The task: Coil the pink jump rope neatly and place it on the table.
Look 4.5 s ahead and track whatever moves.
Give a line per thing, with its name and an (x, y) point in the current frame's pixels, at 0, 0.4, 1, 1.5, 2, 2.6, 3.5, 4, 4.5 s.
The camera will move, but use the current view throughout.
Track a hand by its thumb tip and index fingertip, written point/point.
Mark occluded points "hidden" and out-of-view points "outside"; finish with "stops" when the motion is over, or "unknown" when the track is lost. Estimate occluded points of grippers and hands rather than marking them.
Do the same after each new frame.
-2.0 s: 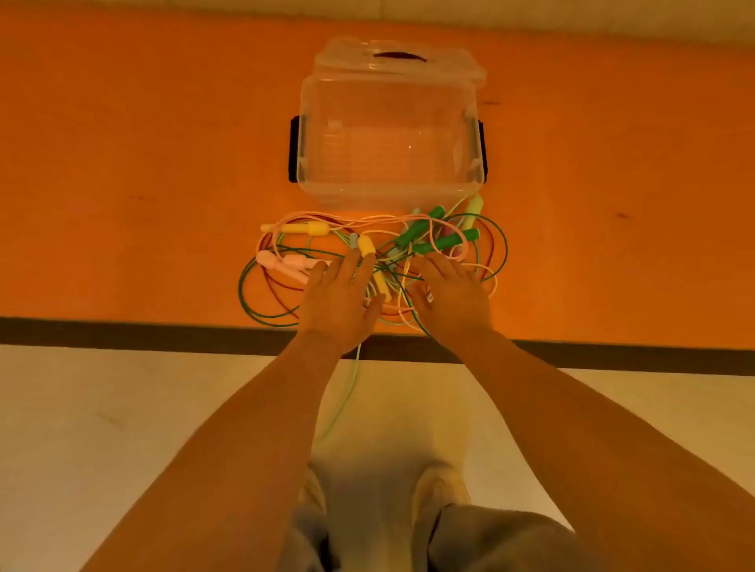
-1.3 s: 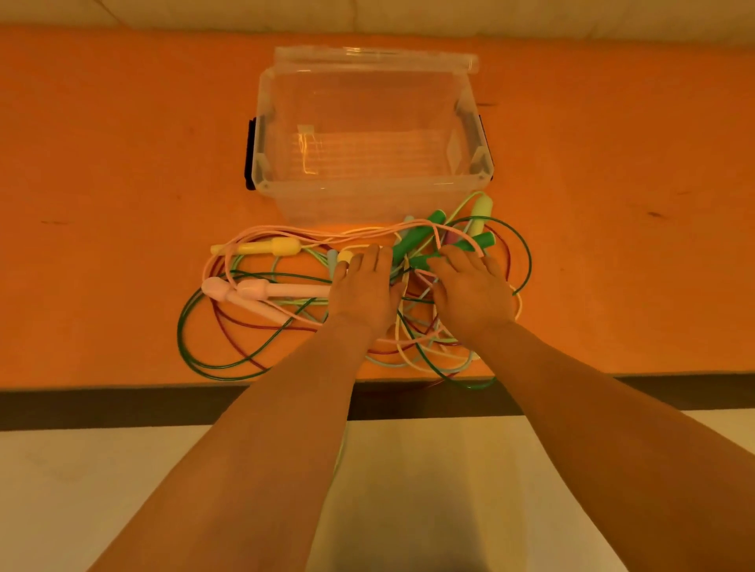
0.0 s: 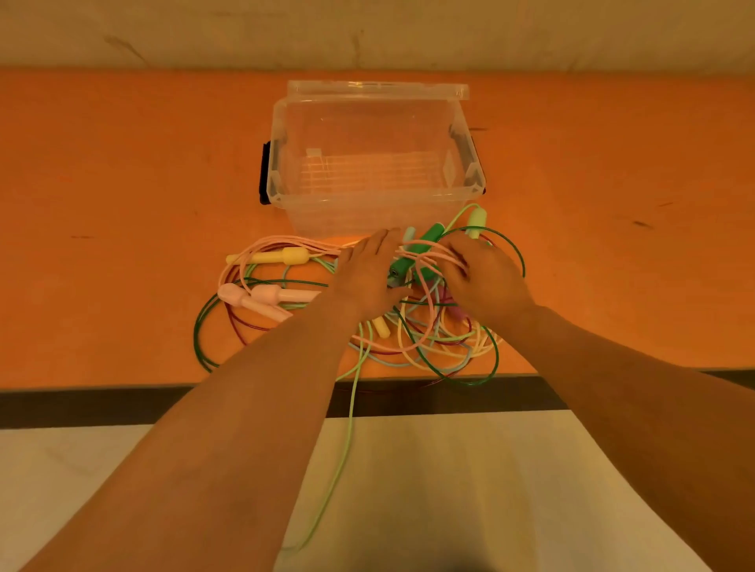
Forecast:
pink jump rope: (324, 274) (401, 270) (364, 266) (389, 260) (379, 246) (383, 242) (378, 257) (378, 259) (381, 270)
left hand: (411, 284)/(397, 223) (402, 275)/(387, 284) (344, 243)/(337, 244) (405, 279)/(398, 223) (332, 255)/(336, 239) (353, 237)/(352, 231) (358, 234)/(348, 240) (340, 225)/(339, 231) (369, 249)/(358, 252)
right hand: (437, 254)/(436, 253) (478, 266)/(468, 264) (490, 272)/(486, 285) (433, 254)/(433, 255) (476, 229)/(480, 229) (433, 222)/(432, 227) (412, 221)/(408, 227) (442, 239)/(447, 224) (399, 209)/(395, 216)

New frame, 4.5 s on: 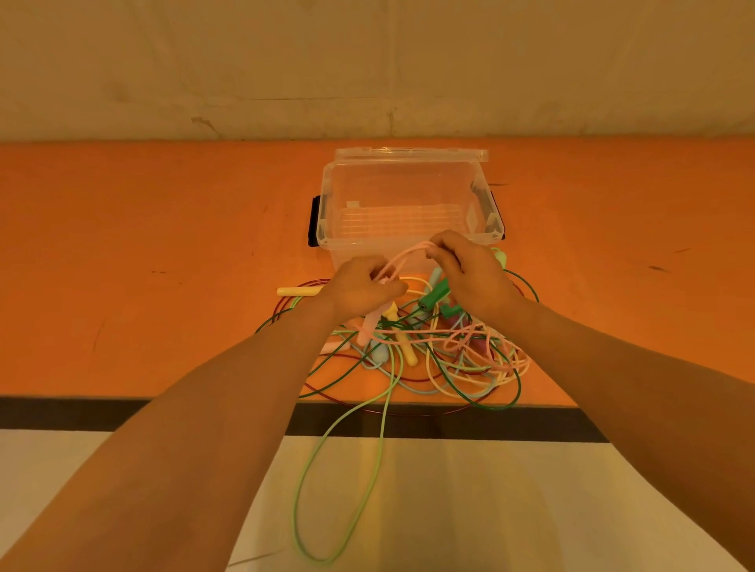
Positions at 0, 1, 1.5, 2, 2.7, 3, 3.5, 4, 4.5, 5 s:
pink jump rope: (413, 301) (425, 303) (424, 311) (431, 299) (422, 306) (420, 311) (423, 298) (412, 319) stops
left hand: (404, 281)/(394, 284) (385, 284)/(400, 253) (374, 309)/(376, 293) (331, 305)/(327, 304) (384, 287)/(365, 234) (393, 284)/(384, 266) (390, 269)/(406, 225) (359, 307)/(346, 293) (334, 309)/(325, 308) (351, 304)/(349, 293)
right hand: (430, 249)/(426, 255) (434, 283)/(414, 280) (427, 288)/(426, 282) (456, 267)/(455, 271) (432, 279)/(429, 282) (423, 277)/(422, 279) (430, 260)/(424, 271) (424, 295)/(433, 303) (468, 248)/(466, 265) (442, 304)/(436, 245)

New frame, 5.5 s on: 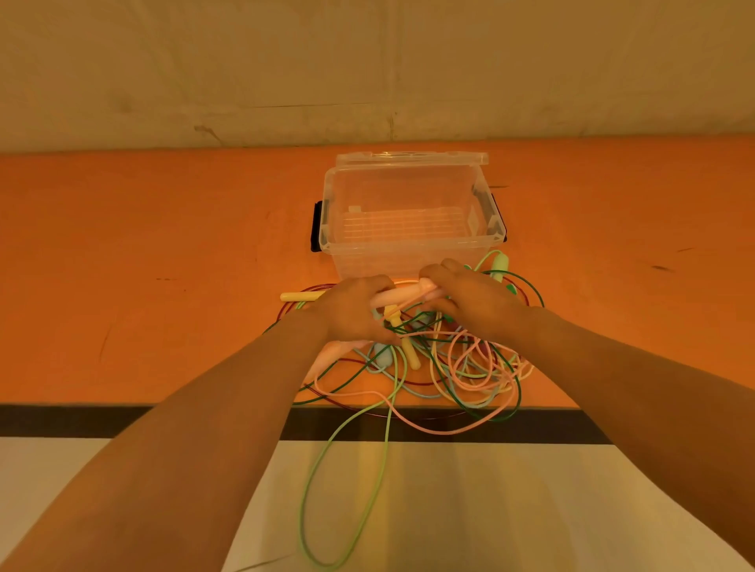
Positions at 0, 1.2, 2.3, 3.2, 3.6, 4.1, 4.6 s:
pink jump rope: (422, 321) (435, 327) (435, 287) (428, 298) (427, 297) (430, 298) (419, 304)
left hand: (404, 338)/(396, 299) (403, 307)/(409, 286) (425, 312)/(414, 256) (417, 270)/(405, 256) (402, 258)/(397, 253) (418, 302)/(374, 261) (372, 218)/(372, 228)
right hand: (424, 301)/(418, 274) (439, 306)/(429, 277) (414, 268)/(404, 269) (418, 298)/(431, 265) (420, 302)/(434, 266) (424, 299)/(435, 268) (411, 315)/(414, 284)

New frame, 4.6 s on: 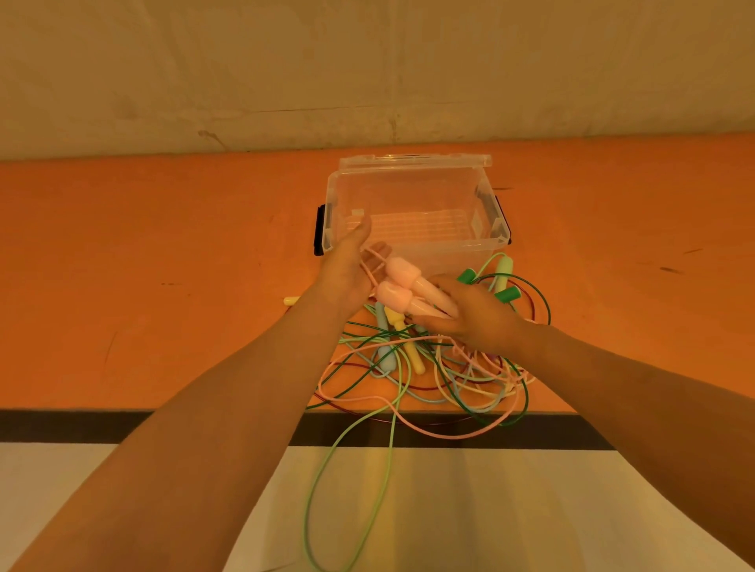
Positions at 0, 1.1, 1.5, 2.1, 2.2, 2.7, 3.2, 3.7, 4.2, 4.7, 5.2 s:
pink jump rope: (422, 309) (442, 315) (438, 315) (438, 317) (439, 314) (433, 317) (434, 316) (431, 316) (425, 313) (403, 295) (396, 289)
left hand: (374, 222)/(375, 233) (433, 310)/(431, 274) (413, 320)/(418, 265) (423, 308)/(423, 265) (420, 305)/(419, 264) (414, 316)/(410, 276) (418, 323)/(410, 289) (410, 319)/(404, 279) (397, 318)/(393, 277) (374, 303)/(360, 267) (360, 292)/(343, 259)
right hand: (414, 320)/(417, 289) (442, 317)/(461, 269) (445, 311)/(444, 272) (435, 306)/(442, 268) (438, 314)/(448, 278) (430, 304)/(454, 279) (428, 304)/(479, 280) (452, 283)/(471, 282) (461, 287)/(463, 294) (484, 297)/(475, 287) (501, 302)/(468, 288)

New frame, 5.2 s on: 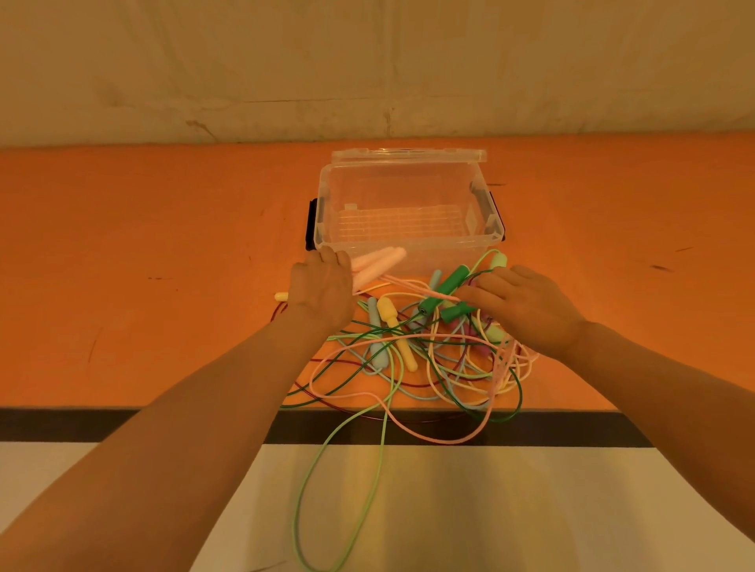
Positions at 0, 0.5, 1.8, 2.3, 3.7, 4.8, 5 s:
pink jump rope: (389, 285) (446, 336) (413, 299) (456, 333) (367, 247) (448, 331) (431, 318)
left hand: (353, 288)/(335, 254) (396, 328)/(417, 297) (392, 304)/(372, 279) (437, 342)/(429, 308) (348, 250)/(311, 235) (430, 344)/(408, 315) (419, 325)/(400, 294)
right hand: (495, 300)/(463, 286) (482, 263)/(471, 250) (491, 284)/(476, 264) (491, 265)/(475, 248) (452, 300)/(442, 290) (459, 248)/(445, 242) (452, 252)/(436, 247)

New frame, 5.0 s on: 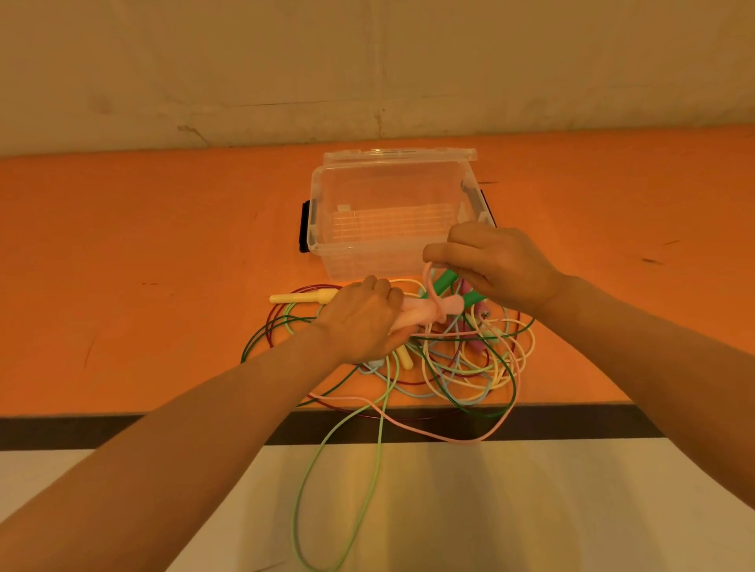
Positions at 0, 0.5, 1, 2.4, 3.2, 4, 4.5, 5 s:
pink jump rope: (422, 315) (392, 275) (437, 323) (365, 236) (350, 224) (449, 330) (414, 278) (374, 221)
left hand: (411, 322)/(392, 293) (380, 275)/(354, 257) (415, 325)/(412, 284) (354, 246)/(330, 252) (336, 230)/(300, 223) (432, 330)/(421, 290) (394, 282)/(376, 248) (361, 240)/(335, 224)
right hand: (440, 249)/(424, 245) (421, 257)/(405, 255) (455, 248)/(447, 244) (468, 276)/(444, 255) (429, 275)/(423, 263) (450, 256)/(451, 252) (464, 257)/(446, 245) (460, 253)/(450, 229)

